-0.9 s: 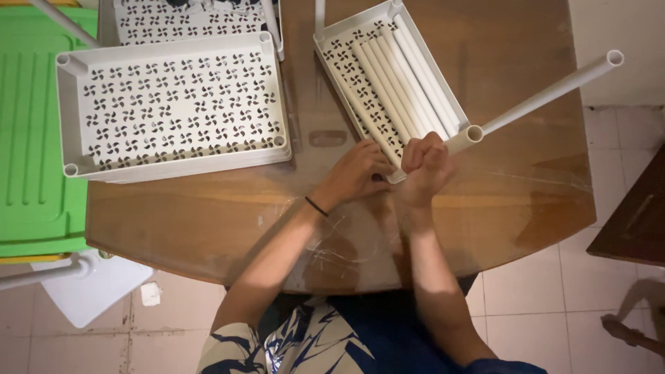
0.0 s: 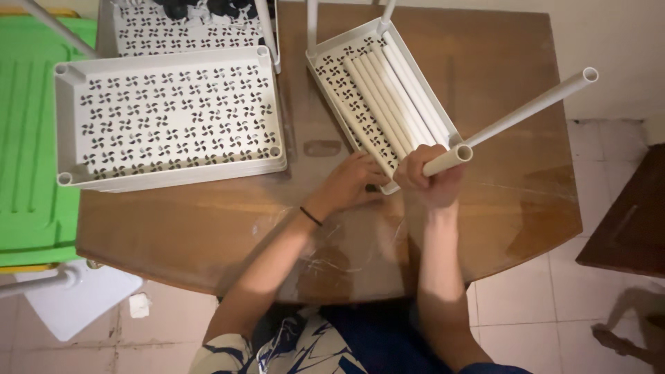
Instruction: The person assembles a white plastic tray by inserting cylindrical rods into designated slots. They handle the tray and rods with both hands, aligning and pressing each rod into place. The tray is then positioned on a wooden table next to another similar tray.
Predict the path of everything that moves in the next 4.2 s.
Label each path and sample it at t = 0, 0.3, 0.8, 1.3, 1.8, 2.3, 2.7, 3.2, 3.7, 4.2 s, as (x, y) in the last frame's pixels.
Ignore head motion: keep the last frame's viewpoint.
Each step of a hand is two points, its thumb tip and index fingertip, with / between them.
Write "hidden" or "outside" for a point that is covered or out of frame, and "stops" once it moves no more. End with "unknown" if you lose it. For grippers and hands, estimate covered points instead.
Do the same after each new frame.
white tray with upright legs and loose rods: (384, 102) (380, 102) (378, 106) (383, 108) (389, 101) (385, 107) (382, 109) (382, 106) (383, 109) (383, 119)
right hand: (475, 166)/(433, 185) (464, 178)/(425, 188) (460, 169)/(419, 178) (459, 169)/(419, 186) (449, 173)/(412, 186) (444, 171)/(410, 176) (461, 161)/(413, 175) (456, 156)/(420, 184) (443, 179)/(407, 189) (399, 161)/(394, 167)

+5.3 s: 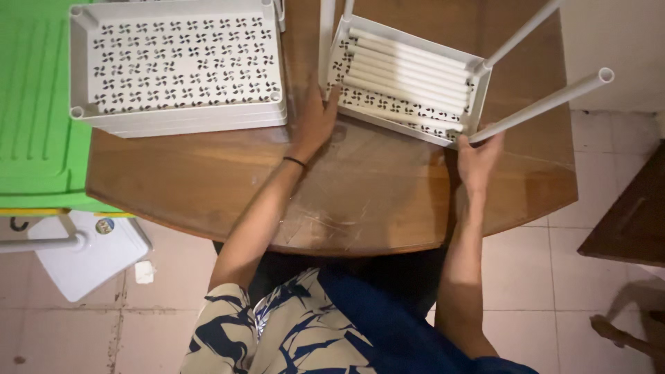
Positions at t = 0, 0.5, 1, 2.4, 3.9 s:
white tray with upright legs and loose rods: (406, 82) (392, 107) (400, 115) stops
white plastic rod: (535, 109) (542, 120) (534, 140) stops
empty white perforated tray: (177, 58) (177, 58) (177, 58) (172, 14) outside
left hand: (339, 87)/(322, 67) (320, 136)/(305, 113) (211, 144)/(203, 145) (34, 101)/(51, 79) outside
right hand: (462, 136)/(483, 124) (468, 148)/(504, 133) (334, 182)/(337, 164) (263, 104)/(286, 50) outside

